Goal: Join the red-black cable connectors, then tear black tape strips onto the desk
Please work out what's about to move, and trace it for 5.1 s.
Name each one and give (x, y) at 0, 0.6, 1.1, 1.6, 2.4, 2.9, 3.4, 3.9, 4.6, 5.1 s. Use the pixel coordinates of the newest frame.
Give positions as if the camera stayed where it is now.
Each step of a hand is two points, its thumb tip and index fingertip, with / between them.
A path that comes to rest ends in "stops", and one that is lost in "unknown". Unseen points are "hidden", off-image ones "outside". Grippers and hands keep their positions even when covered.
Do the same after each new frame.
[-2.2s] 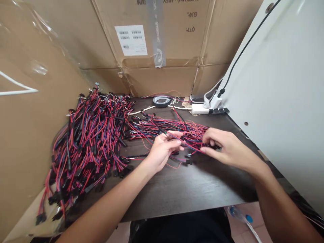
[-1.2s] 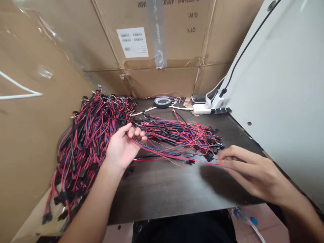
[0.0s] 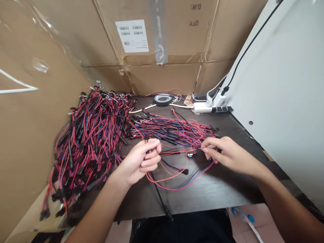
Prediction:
red-black cable harness with connectors: (173, 189) (189, 203) (195, 211) (195, 211) (190, 221) (168, 227) (146, 232) (126, 238) (171, 185) (149, 171)
red-black cable harness with connectors: (168, 153) (168, 153) (168, 153) (168, 153) (168, 153) (168, 153) (159, 154) (172, 144) (181, 143) (181, 143)
left hand: (161, 142)/(159, 151) (198, 159)/(195, 155) (195, 162)/(197, 161) (195, 165)/(193, 162) (168, 154)/(173, 156) unknown
right hand: (203, 148)/(204, 155) (209, 155)/(205, 158) (203, 154)/(200, 158) (200, 157)/(196, 159) (209, 185)/(209, 189) (207, 177)/(203, 177) (169, 174)/(166, 160) (193, 142)/(179, 139) (152, 175)/(151, 164) (186, 173)/(192, 181)

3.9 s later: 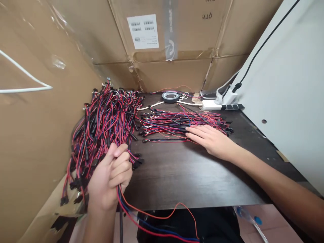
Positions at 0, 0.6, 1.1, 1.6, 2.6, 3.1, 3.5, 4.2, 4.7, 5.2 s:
red-black cable harness with connectors: (141, 224) (184, 178) (161, 164) (167, 185) (165, 184) (156, 189) (152, 190) (153, 187) (151, 187) (147, 187)
red-black cable harness with connectors: (181, 140) (190, 139) stops
left hand: (118, 145)/(110, 157) (135, 126)/(134, 143) (108, 143)/(110, 161) (131, 166)/(126, 162) (216, 163)/(216, 165) (219, 168)/(215, 171) (213, 174)/(206, 177) (206, 168)/(203, 172) (211, 166)/(215, 177) (210, 172)/(208, 176)
right hand: (202, 138)/(187, 136) (166, 167)/(163, 157) (197, 168)/(203, 177) (224, 163)/(221, 158) (224, 164)/(225, 163) (220, 167)/(222, 167) (220, 170)/(223, 173) (219, 164)/(224, 167) (217, 162)/(219, 172) (212, 169)/(214, 179)

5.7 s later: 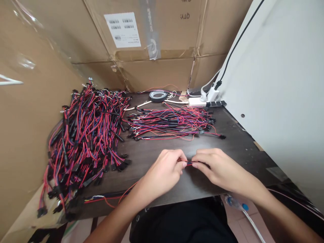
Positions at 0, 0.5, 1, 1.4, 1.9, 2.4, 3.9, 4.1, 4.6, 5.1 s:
red-black cable harness with connectors: (131, 190) (134, 189) (134, 191) (139, 187) (138, 186) (133, 190) (125, 174) (123, 173) (121, 171) (125, 170)
left hand: (184, 163)/(186, 168) (182, 160)/(185, 167) (181, 160)/(183, 168) (186, 160)/(191, 165) (182, 165)/(189, 168) (179, 166)/(182, 172) (174, 152)/(181, 158) (172, 149)/(180, 154) (170, 150)/(175, 157) (175, 147)/(178, 151)
right hand: (194, 162)/(195, 170) (193, 154)/(189, 157) (193, 154)/(190, 160) (193, 156)/(190, 161) (194, 162)/(195, 171) (185, 163)/(190, 172) (196, 151)/(190, 157) (195, 150)/(189, 159) (183, 144)/(179, 149) (182, 146)/(185, 153)

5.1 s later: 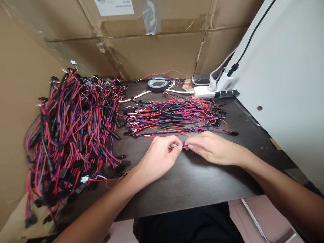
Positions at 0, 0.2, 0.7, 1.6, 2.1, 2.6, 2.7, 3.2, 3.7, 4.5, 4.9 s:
left hand: (179, 147)/(183, 151) (179, 147)/(182, 152) (178, 152)/(182, 157) (177, 154)/(180, 159) (180, 156)/(179, 160) (181, 157)/(186, 161) (181, 158)/(184, 162) (178, 156)/(181, 160) (179, 152)/(183, 159) (179, 152)/(183, 159) (177, 157)/(183, 163)
right hand: (189, 146)/(191, 153) (189, 145)/(190, 151) (188, 150)/(189, 155) (187, 152)/(189, 161) (187, 153)/(189, 161) (188, 155)/(191, 163) (189, 155)/(191, 163) (190, 153)/(193, 161) (189, 155)/(192, 163) (187, 153)/(187, 162) (188, 158)/(189, 168)

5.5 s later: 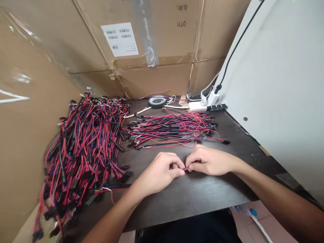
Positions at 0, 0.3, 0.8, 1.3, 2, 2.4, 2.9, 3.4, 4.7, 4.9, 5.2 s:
red-black cable harness with connectors: (128, 187) (128, 187) (127, 189) (127, 190) (128, 190) (127, 191) stops
left hand: (183, 173)/(186, 175) (184, 175)/(185, 178) (183, 170)/(186, 176) (179, 167)/(182, 171) (178, 166)/(182, 171) (181, 166)/(183, 169) (187, 169)/(184, 173) (181, 167)/(181, 173) (182, 171)/(181, 178) stops
right hand: (190, 167)/(190, 176) (190, 169)/(190, 176) (189, 166)/(189, 174) (190, 163)/(190, 169) (190, 162)/(190, 169) (189, 162)/(189, 169) (185, 166)/(190, 172) (185, 163)/(187, 168) (211, 109)/(209, 106) stops

